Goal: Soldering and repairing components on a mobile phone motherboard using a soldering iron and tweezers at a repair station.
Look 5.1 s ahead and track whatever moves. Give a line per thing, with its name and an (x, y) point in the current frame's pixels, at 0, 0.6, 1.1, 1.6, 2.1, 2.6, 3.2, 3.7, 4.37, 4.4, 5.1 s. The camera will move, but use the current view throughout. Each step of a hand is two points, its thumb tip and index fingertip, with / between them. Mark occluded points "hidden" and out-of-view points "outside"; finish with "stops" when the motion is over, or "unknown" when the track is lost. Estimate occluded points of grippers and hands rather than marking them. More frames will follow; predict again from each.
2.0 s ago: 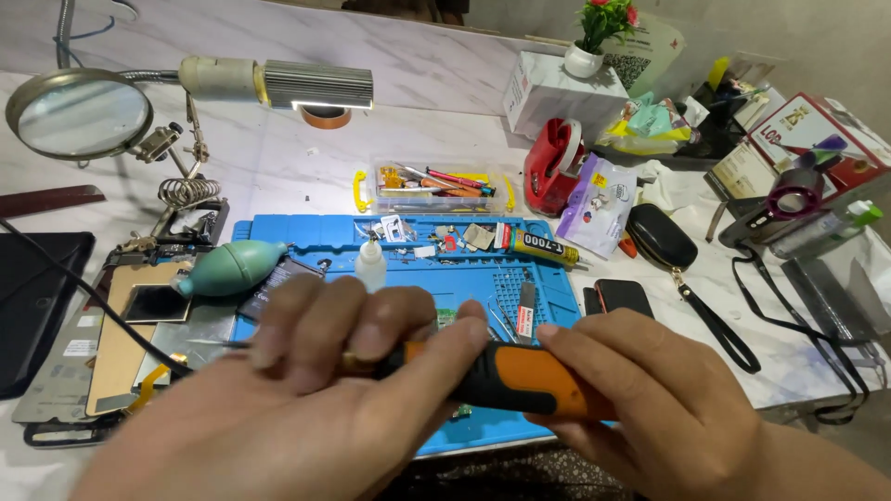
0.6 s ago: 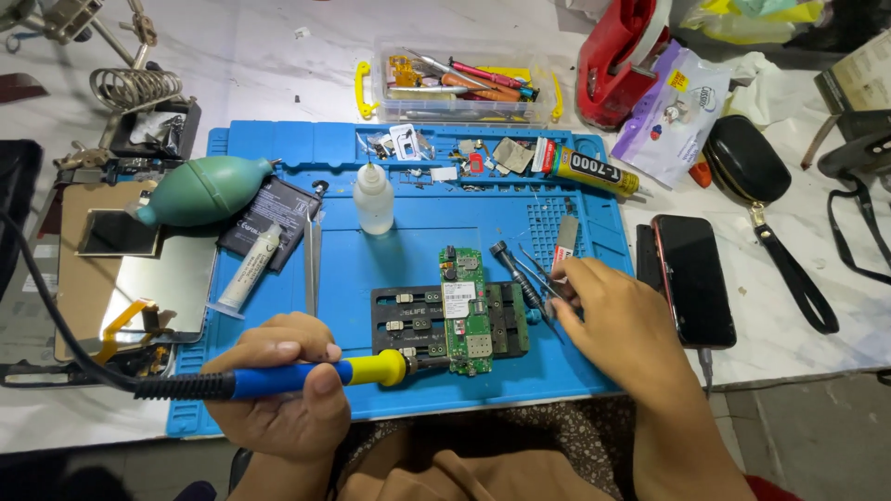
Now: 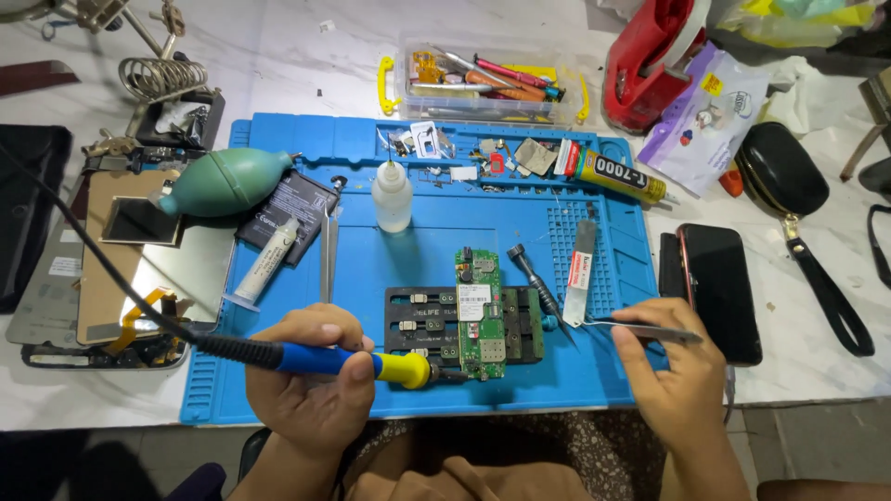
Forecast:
blue and yellow soldering iron: (334, 362) (346, 350) (359, 341) (354, 344) (359, 348) (358, 350) (349, 353) (356, 347) (355, 351) (352, 352) (361, 343)
curved metal tweezers: (640, 330) (557, 389) stops
left hand: (360, 358)/(330, 335) (375, 346)/(345, 324) (389, 336)/(356, 316) (382, 339)/(351, 321) (388, 341)/(359, 325) (386, 345)/(360, 327) (380, 344)/(349, 328) (387, 338)/(357, 322) (389, 345)/(356, 326) (388, 346)/(355, 327) (392, 337)/(365, 319)
right hand: (622, 326)/(617, 320) (540, 389)/(538, 382) stops

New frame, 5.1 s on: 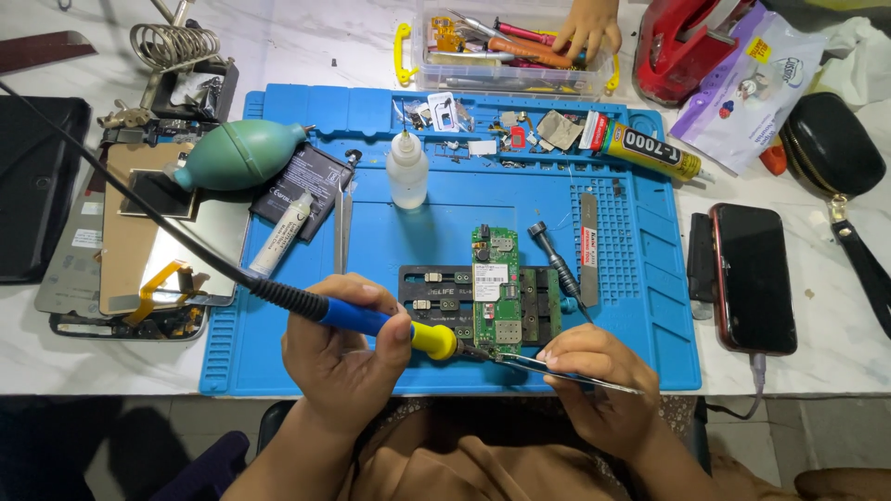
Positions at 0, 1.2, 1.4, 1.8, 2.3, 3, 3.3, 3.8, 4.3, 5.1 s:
curved metal tweezers: (571, 376) (572, 355) stops
right hand: (550, 376)/(548, 367) (549, 359)/(550, 350) (551, 360)/(550, 353) (551, 363)/(546, 352) (550, 359)/(548, 351) stops

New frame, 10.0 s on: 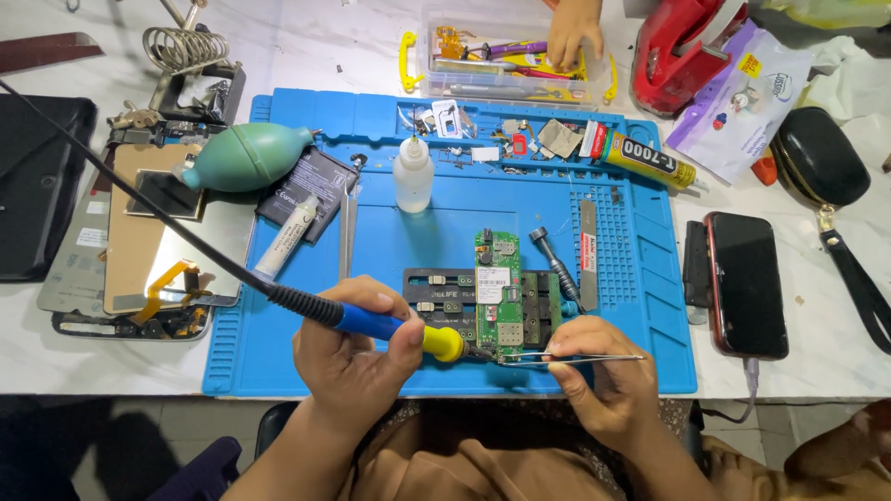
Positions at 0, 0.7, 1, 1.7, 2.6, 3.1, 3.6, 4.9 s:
left hand: (416, 324)/(387, 307) (405, 329)/(372, 314) (408, 327)/(376, 312) (421, 320)/(382, 303) (416, 312)/(371, 300) (389, 307)/(371, 291) (383, 322)/(364, 309) (382, 312)/(361, 314)

